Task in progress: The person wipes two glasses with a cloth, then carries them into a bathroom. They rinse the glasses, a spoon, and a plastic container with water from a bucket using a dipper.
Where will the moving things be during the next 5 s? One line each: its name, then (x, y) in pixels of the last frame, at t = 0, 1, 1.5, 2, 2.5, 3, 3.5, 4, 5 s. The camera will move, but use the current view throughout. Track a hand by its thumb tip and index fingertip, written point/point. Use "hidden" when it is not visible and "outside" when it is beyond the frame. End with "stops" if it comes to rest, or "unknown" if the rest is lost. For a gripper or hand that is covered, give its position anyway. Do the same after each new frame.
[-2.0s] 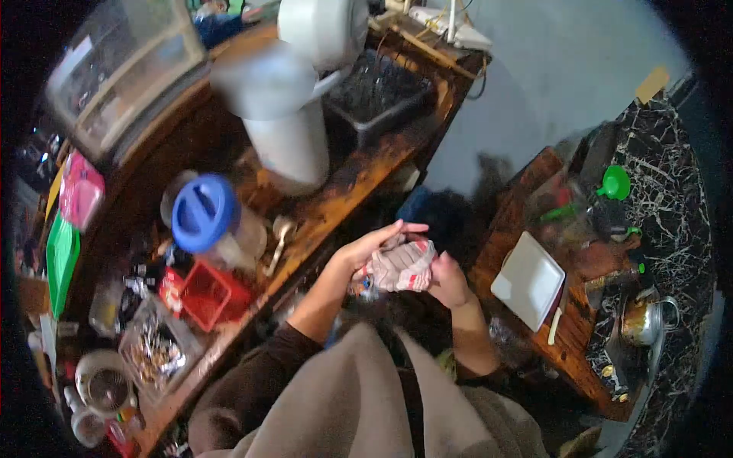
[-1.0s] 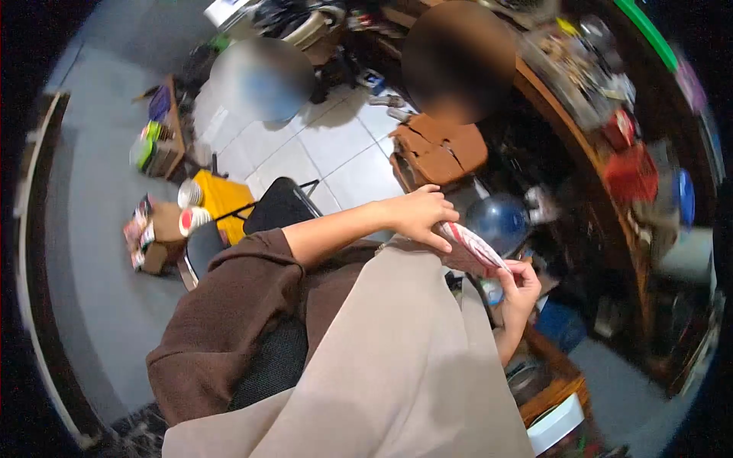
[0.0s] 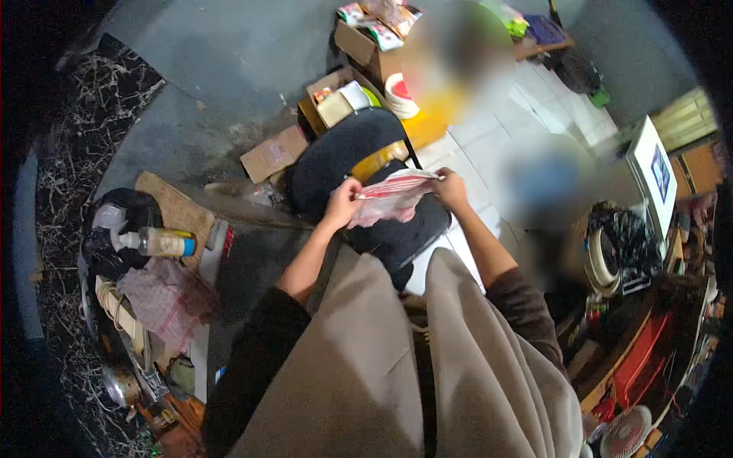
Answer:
red-and-white striped cloth: (392, 197) (333, 157) (333, 157) hidden hidden hidden hidden hidden hidden
left hand: (362, 198)/(358, 191) (469, 156)/(458, 134) (565, 125)/(557, 110) (552, 43)/(547, 39) (598, 47)/(596, 46) (613, 45)/(612, 44) (642, 63)/(643, 64) (665, 86)/(665, 86) (681, 120)/(681, 121)
right hand: (429, 182)/(436, 178) (508, 171)/(510, 151) (599, 140)/(596, 131) (588, 66)/(585, 62) (620, 67)/(619, 66) (628, 66)/(628, 65) (651, 80)/(653, 81) (673, 107)/(674, 109) (688, 125)/(688, 126)

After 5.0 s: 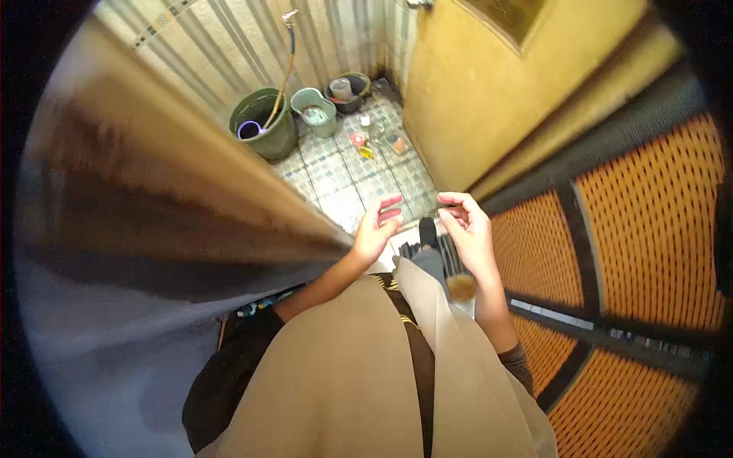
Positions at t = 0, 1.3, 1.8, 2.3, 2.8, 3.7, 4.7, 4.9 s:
purple plastic dipper: (250, 131) (250, 131) (248, 130) (264, 106) (341, 81) (372, 88) stops
clear glass mug: (365, 123) (365, 123) (365, 123) (365, 123) (365, 123) (368, 105) stops
left hand: (399, 221)/(397, 197) (267, 124)/(257, 124) (257, 134)/(245, 130) (259, 129)/(249, 128) (362, 116)/(355, 111) (370, 102)/(365, 103) (377, 106)/(371, 97) (373, 100)/(369, 102)
right hand: (443, 214)/(444, 197) (286, 101)/(283, 99) (265, 135)/(263, 135) (272, 104)/(274, 104) (353, 83)/(355, 84) (388, 93)/(391, 94) (388, 89)/(393, 86) (388, 89)/(392, 87)

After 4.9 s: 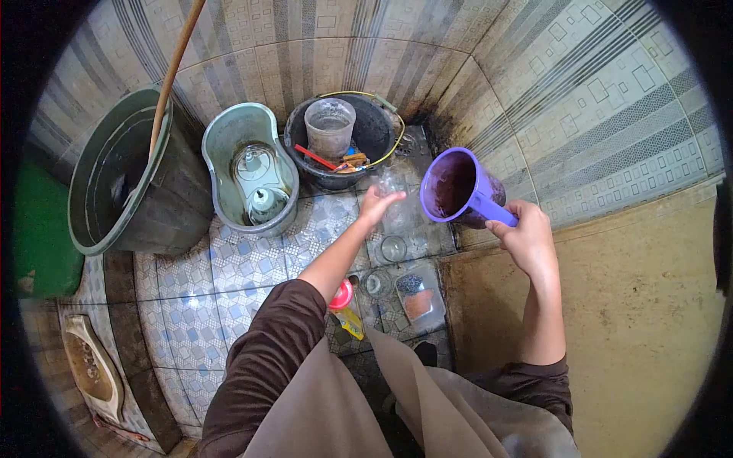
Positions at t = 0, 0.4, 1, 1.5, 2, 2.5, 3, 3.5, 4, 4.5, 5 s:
purple plastic dipper: (460, 189) (449, 198) (455, 196) (456, 196) (460, 179) (215, 150) (87, 214) (81, 211) (99, 236) (426, 242) (443, 230)
clear glass mug: (392, 195) (392, 201) (390, 205) (397, 208) (387, 215) (328, 228) (149, 353) (170, 380) stops
left hand: (401, 193)/(386, 185) (403, 195)/(393, 194) (388, 187)/(398, 192) (408, 212)/(398, 193) (397, 207)/(387, 185) (329, 204)/(341, 215) (155, 343)/(143, 357) (172, 369)/(167, 389) (146, 301)/(118, 298) (400, 262)/(390, 234) (395, 235)/(383, 215)
right hand: (492, 223)/(503, 216) (485, 233)/(496, 223) (482, 237)/(493, 224) (483, 240)/(492, 227) (478, 230)/(483, 220) (380, 188)/(391, 167) (117, 204)/(116, 196) (105, 176)/(114, 174) (225, 124)/(237, 127) (456, 221)/(462, 224) (466, 231)/(470, 227)

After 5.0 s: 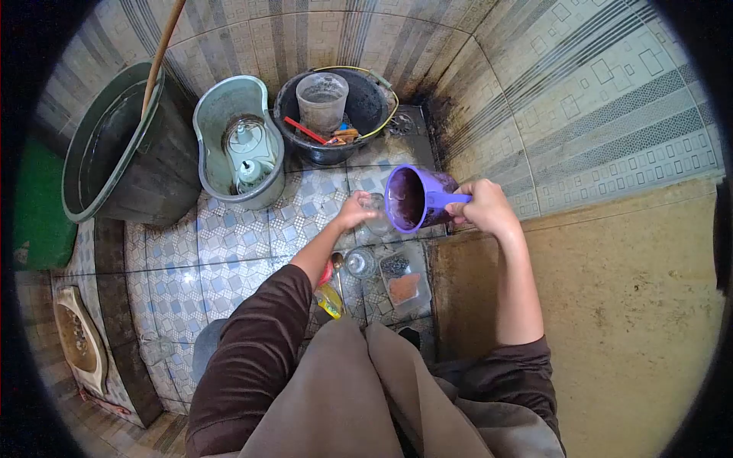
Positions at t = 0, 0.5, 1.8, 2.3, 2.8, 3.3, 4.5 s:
purple plastic dipper: (418, 199) (419, 165) (408, 130) (94, 94) (86, 176) (117, 146) (158, 49)
clear glass mug: (374, 212) (373, 197) (370, 175) (240, 208) (117, 265) (171, 217) (178, 239)
left hand: (381, 212)/(371, 192) (376, 176)/(384, 187) (385, 189)/(364, 159) (248, 173)/(279, 190) (135, 239)/(150, 219) (213, 208)/(192, 176) (230, 230)/(203, 194)
right hand: (451, 208)/(456, 205) (450, 192)/(458, 180) (447, 187)/(446, 169) (135, 120)/(143, 95) (97, 171)/(106, 155) (184, 146)/(190, 126) (244, 93)/(243, 92)

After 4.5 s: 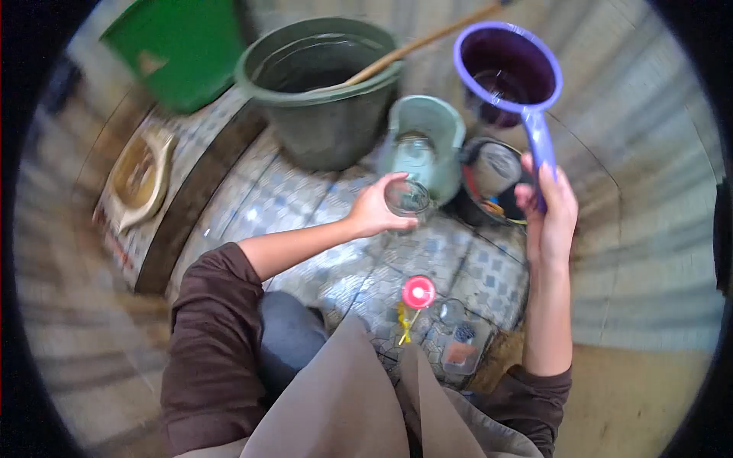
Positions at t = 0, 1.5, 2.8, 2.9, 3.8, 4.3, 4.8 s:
purple plastic dipper: (506, 74) (461, 112) (522, 263) (521, 261) (532, 251) (492, 217) (376, 200)
clear glass mug: (407, 199) hidden (225, 278) stops
red plastic cup lid: (418, 292) (418, 292) (470, 257) (466, 258) (477, 263) (424, 231) (198, 237)
left hand: (413, 221)/(404, 178) (400, 278)/(412, 265) (479, 246)/(472, 242) (480, 238)/(477, 241) (482, 251)/(482, 245) (421, 222)/(431, 213) (194, 242)/(190, 241)
right hand: (548, 167)/(535, 158) (552, 135)/(536, 135) (551, 287)/(553, 284) (549, 286)/(551, 283) (554, 281)/(560, 278) (544, 259)/(544, 255) (470, 240)/(466, 226)

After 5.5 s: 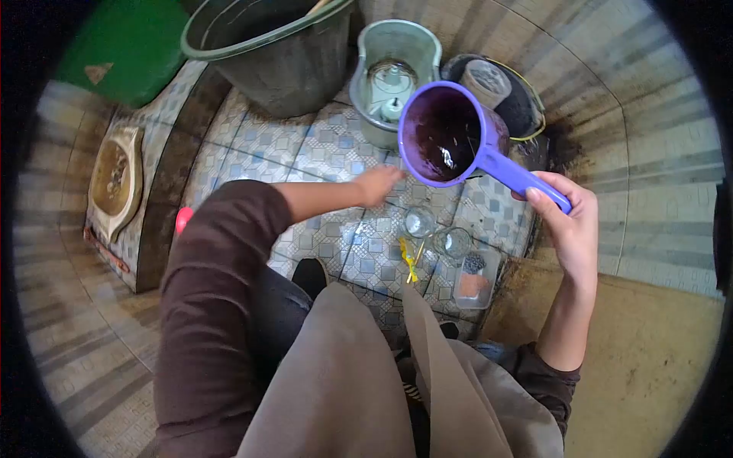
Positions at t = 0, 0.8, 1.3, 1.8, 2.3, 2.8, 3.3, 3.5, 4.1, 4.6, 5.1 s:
purple plastic dipper: (449, 134) (512, 175) (575, 71) outside outside (549, 98) (548, 174) (557, 180) (550, 166) (549, 162) (560, 148)
clear glass mug: (418, 222) (456, 192) (471, 189) (414, 167) (423, 194) (476, 171) (474, 173) (465, 170) (476, 177) (480, 169) (485, 170)
left hand: (381, 199)/(402, 175) (451, 208)/(461, 168) (478, 153)/(468, 164) (422, 126)/(442, 146) (441, 170)/(436, 183) (495, 151)/(490, 162) (469, 145)/(491, 162) (479, 161)/(472, 164) (484, 161)/(476, 158) (487, 181)/(481, 152) (481, 195)/(483, 151)
right hand: (529, 191)/(526, 179) (530, 231)/(535, 219) (604, 152)/(597, 150) (280, 10)/(282, 3) outside (589, 157)/(588, 149) (578, 218)/(576, 215) (576, 220)/(576, 216) (577, 217)/(577, 211) (567, 216)/(568, 209) (565, 214)/(569, 203)

